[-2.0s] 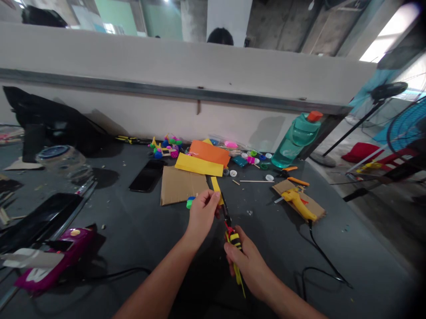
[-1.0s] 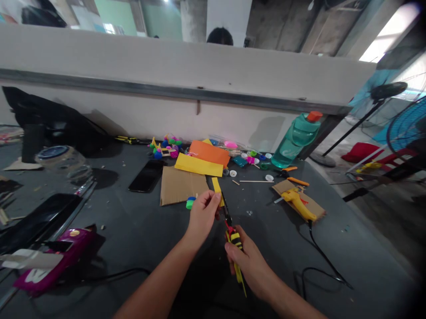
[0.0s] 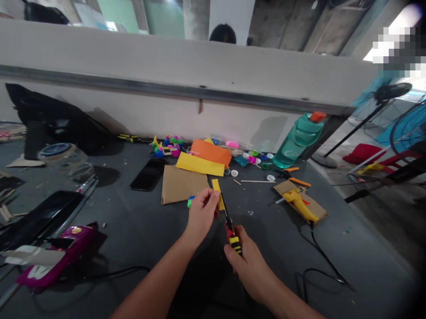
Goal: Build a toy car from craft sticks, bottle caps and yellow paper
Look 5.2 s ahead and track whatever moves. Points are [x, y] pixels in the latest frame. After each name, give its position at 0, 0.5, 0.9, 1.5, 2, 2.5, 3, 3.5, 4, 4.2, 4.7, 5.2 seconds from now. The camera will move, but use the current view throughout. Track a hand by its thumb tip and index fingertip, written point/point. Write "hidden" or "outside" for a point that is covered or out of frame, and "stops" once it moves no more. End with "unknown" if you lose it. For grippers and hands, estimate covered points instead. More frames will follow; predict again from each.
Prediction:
yellow paper strip: [218, 194] [219, 195] [220, 196] [222, 197] [223, 198] [224, 198] [224, 199] [225, 201] [221, 205] [222, 206] [223, 208] [225, 209]

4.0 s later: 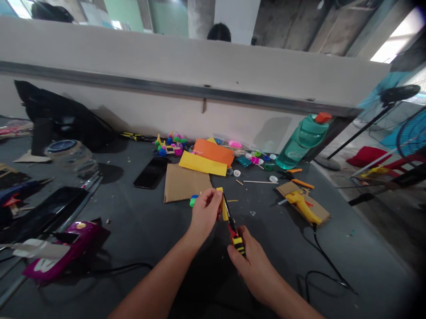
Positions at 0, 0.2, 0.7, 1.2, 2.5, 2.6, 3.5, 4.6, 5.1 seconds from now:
yellow paper strip: [224, 205] [225, 205] [226, 207] [228, 208] [226, 207] [227, 207] [238, 234] [239, 233] [294, 248]
yellow and black snips: [236, 238] [237, 237] [238, 237] [238, 236] [254, 212] [253, 212] [253, 222] stops
craft stick car with bottle cap wheels: [194, 200] [194, 200] [194, 200] [194, 200] [194, 200] [194, 200] [194, 200] [207, 204] [207, 203]
left hand: [223, 190]/[220, 203] [224, 192]/[219, 206] [225, 193]/[221, 207] [227, 194]/[222, 208] [228, 194]/[227, 201] [229, 195]/[228, 200] [244, 228]/[244, 234] [200, 205]/[204, 194] [200, 205]/[206, 195]
right hand: [231, 245]/[229, 239] [232, 245]/[229, 238] [232, 243]/[230, 237] [232, 242]/[230, 237] [252, 220]/[262, 210] [251, 221]/[261, 207] [249, 218]/[248, 222] [230, 215]/[229, 215] unknown

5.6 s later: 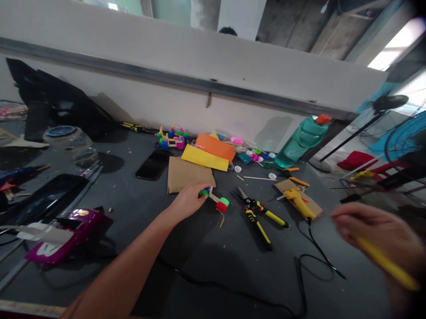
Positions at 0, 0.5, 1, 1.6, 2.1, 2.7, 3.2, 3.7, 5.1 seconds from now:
yellow paper strip: [385, 261] [247, 231] [274, 222] [296, 200] [222, 194] [221, 197] [220, 199] stops
left hand: [205, 196]/[213, 186] [208, 199]/[210, 199] [231, 214]/[235, 226] [170, 175]/[168, 166] [210, 195]/[217, 190] [207, 191]/[209, 189] [209, 205]/[222, 205] [209, 205]/[221, 201] [207, 203]/[219, 198]
right hand: [336, 217]/[333, 216] [232, 217]/[227, 198] [246, 202]/[247, 204] [284, 183]/[282, 179] [225, 189]/[221, 176] [227, 192]/[222, 179] [226, 194]/[221, 187] [223, 197]/[216, 192] [222, 192]/[219, 187]

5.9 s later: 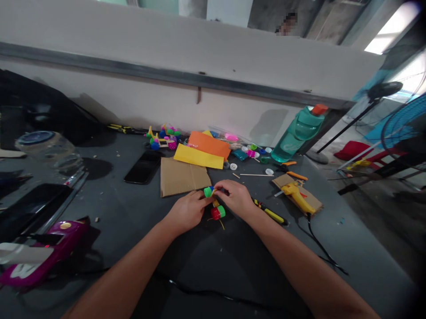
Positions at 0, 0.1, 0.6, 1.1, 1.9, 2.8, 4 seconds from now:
right hand: [216, 192]/[214, 190] [216, 192]/[214, 190] [216, 192]/[214, 191] [216, 192]/[214, 191] [215, 193]/[214, 190] [217, 196]/[217, 191] [218, 200]/[220, 202]

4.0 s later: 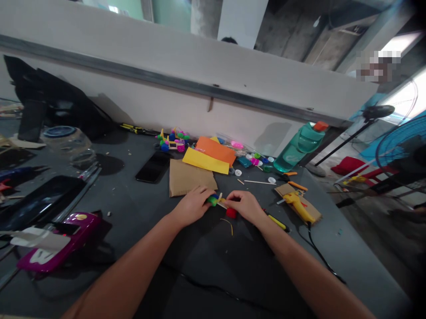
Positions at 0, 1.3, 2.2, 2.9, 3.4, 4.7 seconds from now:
yellow paper strip: [223, 203] [222, 188] stops
craft stick car with bottle cap wheels: [222, 206] [220, 204] [219, 201] [220, 199] [222, 193] [219, 200]
yellow hot glue gun: [298, 205] [298, 205] [298, 205] [298, 205] [298, 205] [324, 191]
left hand: [209, 203]/[217, 195] [209, 206]/[212, 198] [208, 202]/[213, 193] [209, 202]/[211, 191] [219, 215]/[230, 201] [210, 203]/[212, 195]
right hand: [225, 202]/[227, 204] [231, 189]/[227, 192] [259, 194]/[251, 192] [278, 170]/[273, 172] [218, 246]/[214, 246] [306, 199]/[300, 194]

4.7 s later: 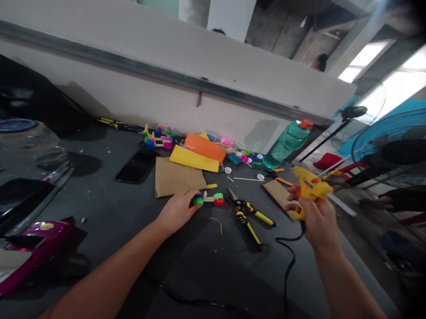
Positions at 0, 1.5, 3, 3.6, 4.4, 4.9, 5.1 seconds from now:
yellow hot glue gun: [309, 188] [233, 209] [231, 211] [228, 212] [236, 208] [267, 185] [355, 145]
right hand: [292, 196]/[286, 191] [227, 211]/[226, 222] [226, 215]/[226, 230] [224, 215]/[225, 232] [236, 205]/[230, 213] [273, 185]/[272, 188] [347, 169]/[346, 159]

